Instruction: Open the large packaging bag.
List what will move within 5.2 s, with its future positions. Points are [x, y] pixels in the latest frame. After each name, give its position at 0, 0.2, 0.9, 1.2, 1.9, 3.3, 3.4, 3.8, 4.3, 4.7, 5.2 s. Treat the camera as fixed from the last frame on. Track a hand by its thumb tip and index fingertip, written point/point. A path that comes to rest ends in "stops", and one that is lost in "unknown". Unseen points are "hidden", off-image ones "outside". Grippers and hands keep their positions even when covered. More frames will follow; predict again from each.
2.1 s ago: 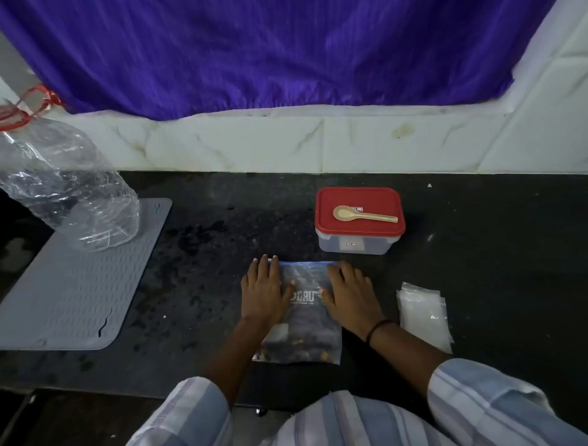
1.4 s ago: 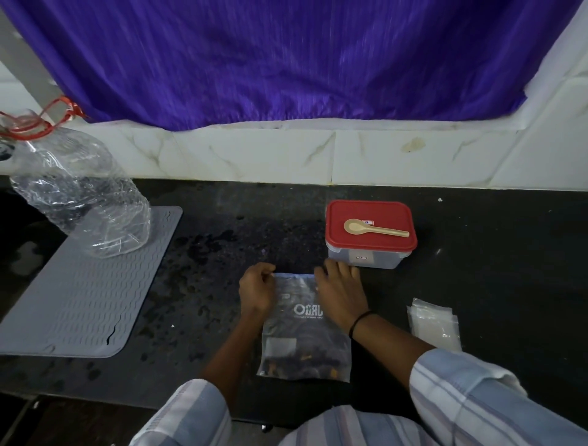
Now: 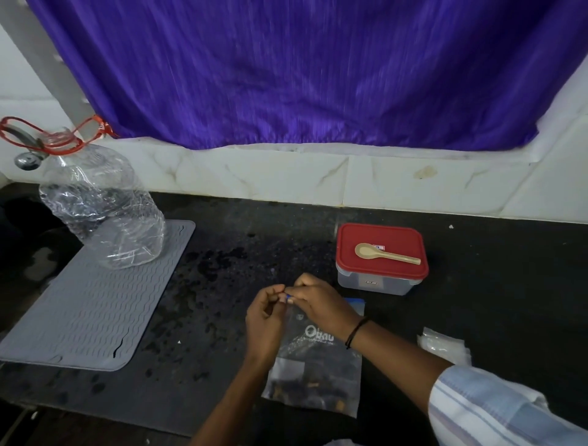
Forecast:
large clear zip bag with blue seal: [315, 357] [315, 358] [318, 360] [318, 359] [305, 350] [313, 357] [313, 355] [310, 342] [307, 336] [312, 335] [315, 338]
left hand: [281, 302]/[286, 289] [286, 305]/[287, 290] [287, 303]/[292, 292] [285, 300]/[289, 289] [257, 300]/[263, 291] [318, 304]/[313, 323] [307, 301]/[309, 326] [298, 301]/[309, 318] [308, 299]/[311, 304] [297, 301]/[309, 312] [301, 302]/[311, 302]
right hand: [289, 298]/[286, 297] [290, 298]/[284, 293] [289, 299]/[290, 293] [291, 296]/[292, 294] [343, 293]/[342, 295] [320, 304]/[327, 291] [321, 309]/[326, 296] [324, 303]/[318, 308] [312, 298]/[307, 307] [327, 305]/[319, 307] [325, 319]/[314, 304]

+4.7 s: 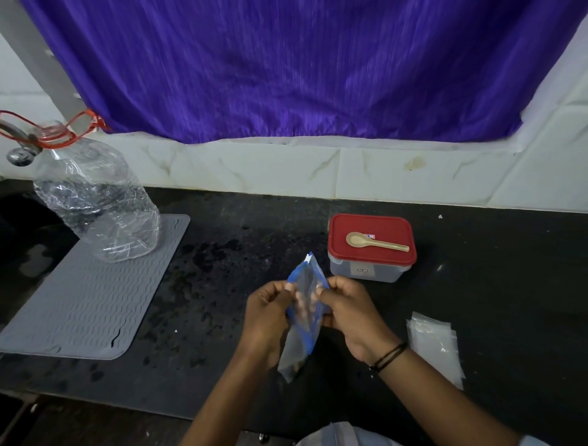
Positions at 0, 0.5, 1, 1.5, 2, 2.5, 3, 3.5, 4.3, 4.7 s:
large clear zip bag with blue seal: [303, 318] [306, 320] [309, 333] [313, 331] [310, 330] [312, 318] [316, 340] [313, 337] [312, 347] [315, 344]
left hand: [289, 287]/[301, 297] [292, 287]/[302, 287] [292, 292]/[294, 303] [309, 288]/[316, 307] [308, 279]/[309, 298] [286, 285]/[298, 286] [292, 318]/[286, 318] [312, 312]/[332, 317] [297, 324]/[310, 324] [308, 326]/[316, 315]
right hand: [317, 290]/[310, 291] [316, 302]/[306, 290] [306, 305]/[310, 304] [311, 298]/[314, 285] [316, 288]/[302, 295] [335, 288]/[340, 270] [325, 311]/[323, 317] [332, 308]/[323, 305] [321, 307]/[321, 326] [336, 294]/[327, 309]

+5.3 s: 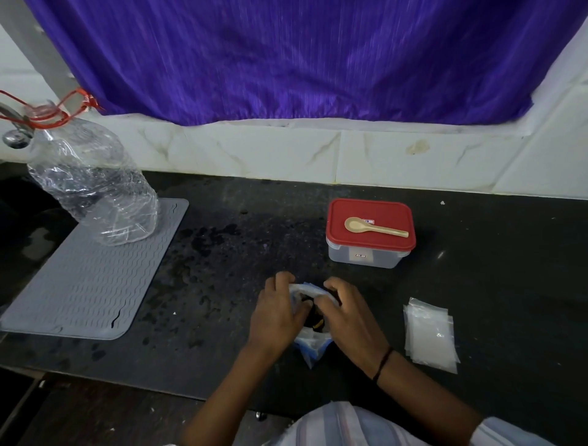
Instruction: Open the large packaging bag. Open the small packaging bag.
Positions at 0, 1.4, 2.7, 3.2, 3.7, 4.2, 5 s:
large clear zip bag with blue seal: [312, 325] [312, 323] [305, 316] stops
small clear zip bag: hidden hidden [430, 339] [431, 341] [415, 321] [362, 296] [338, 311]
left hand: [307, 302]/[295, 282] [296, 314]/[300, 294] [417, 315]/[415, 308] [427, 311]/[422, 312] [421, 293]/[424, 293] [364, 280]/[368, 273] [356, 316]/[346, 296]
right hand: [315, 307]/[313, 293] [321, 321]/[313, 296] [444, 336]/[445, 325] [445, 339]/[444, 337] [427, 301]/[433, 311] [363, 280]/[373, 303] [334, 302]/[337, 321]

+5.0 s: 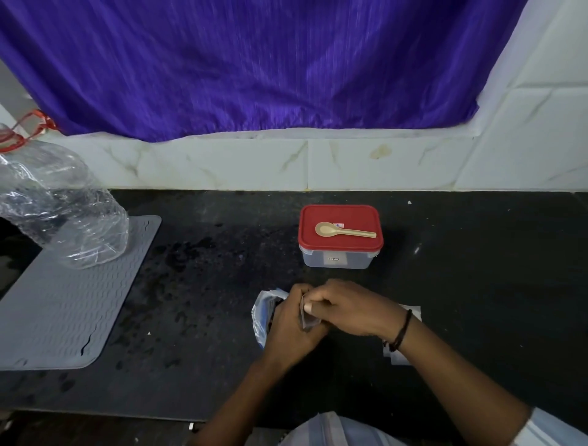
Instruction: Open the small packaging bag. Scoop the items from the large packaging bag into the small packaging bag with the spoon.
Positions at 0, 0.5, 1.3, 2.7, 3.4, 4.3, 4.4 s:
small wooden spoon: [343, 232] [341, 231] [294, 318] [305, 312] [268, 311] [300, 322] [300, 319]
small clear zip bag: [310, 315] [290, 310] [249, 317] [249, 313] [256, 316] [246, 318] [247, 318]
left hand: [328, 317]/[318, 299] [308, 313]/[297, 291] [264, 321]/[250, 309] [268, 316]/[258, 305] [272, 314]/[261, 306] [264, 319]/[260, 315] [265, 320]/[260, 315]
right hand: [304, 305]/[308, 324] [361, 231]/[363, 228] [298, 329]/[296, 330] [325, 311]/[311, 313] [287, 323]/[278, 319] [302, 315]/[306, 322] [304, 314]/[308, 323]

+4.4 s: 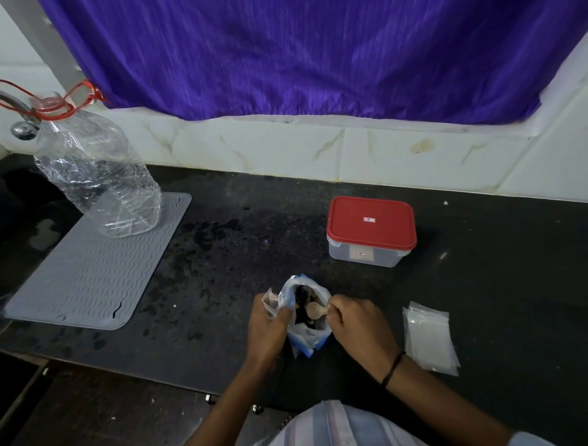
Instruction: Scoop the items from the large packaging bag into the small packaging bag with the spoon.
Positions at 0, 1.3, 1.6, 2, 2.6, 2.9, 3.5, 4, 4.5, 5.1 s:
small wooden spoon: [322, 311] [325, 296] [294, 307] [311, 294] [310, 296] [313, 294] [328, 293] [296, 295] [311, 299] [325, 313]
small clear zip bag: [270, 303] [262, 306] [265, 315] [260, 314] [260, 296] [263, 291] [256, 289] [266, 295] [257, 299] [297, 307]
left hand: [288, 307]/[283, 301] [287, 306]/[274, 301] [293, 311]/[278, 297] [293, 305]/[276, 300] [286, 303]/[277, 298] [286, 302]/[280, 295] [282, 295]/[269, 284] [296, 295]/[284, 281] [284, 293]/[270, 282] [299, 276]/[317, 265]
right hand: [328, 306]/[331, 315] [348, 295]/[338, 299] [305, 302]/[304, 312] [323, 297]/[321, 301] [314, 297]/[317, 301] [319, 291]/[316, 297] [349, 289]/[339, 294] [303, 299]/[303, 300] [329, 309]/[322, 305] [300, 289]/[307, 255]

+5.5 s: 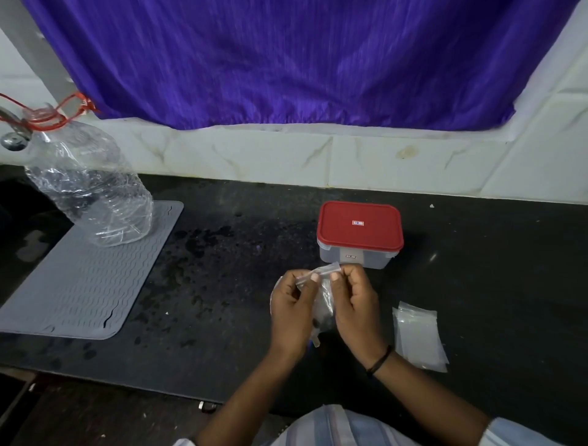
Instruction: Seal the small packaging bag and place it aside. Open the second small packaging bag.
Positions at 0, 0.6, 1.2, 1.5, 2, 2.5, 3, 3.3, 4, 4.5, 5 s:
small clear zip bag: [322, 292] [369, 293] [378, 300] stops
small clear zip bag: hidden hidden hidden hidden [417, 340] [417, 341] [415, 325] [389, 303] [357, 299] [342, 275] [321, 285]
left hand: [314, 276]/[320, 279] [347, 270]/[349, 281] [347, 278]/[341, 269] [389, 280]/[387, 282] [409, 314]/[405, 302] [408, 315]/[406, 316] [415, 294]/[419, 296] [389, 277]/[391, 280] [346, 275]/[346, 277] [334, 266]/[335, 273] [341, 297]/[331, 259]
right hand: [333, 276]/[328, 275] [378, 275]/[374, 288] [384, 279]/[387, 283] [411, 283]/[417, 292] [440, 328]/[437, 330] [431, 332]/[430, 325] [437, 304]/[437, 310] [404, 277]/[398, 284] [351, 270]/[359, 266] [345, 267]/[342, 282] [328, 286]/[303, 276]

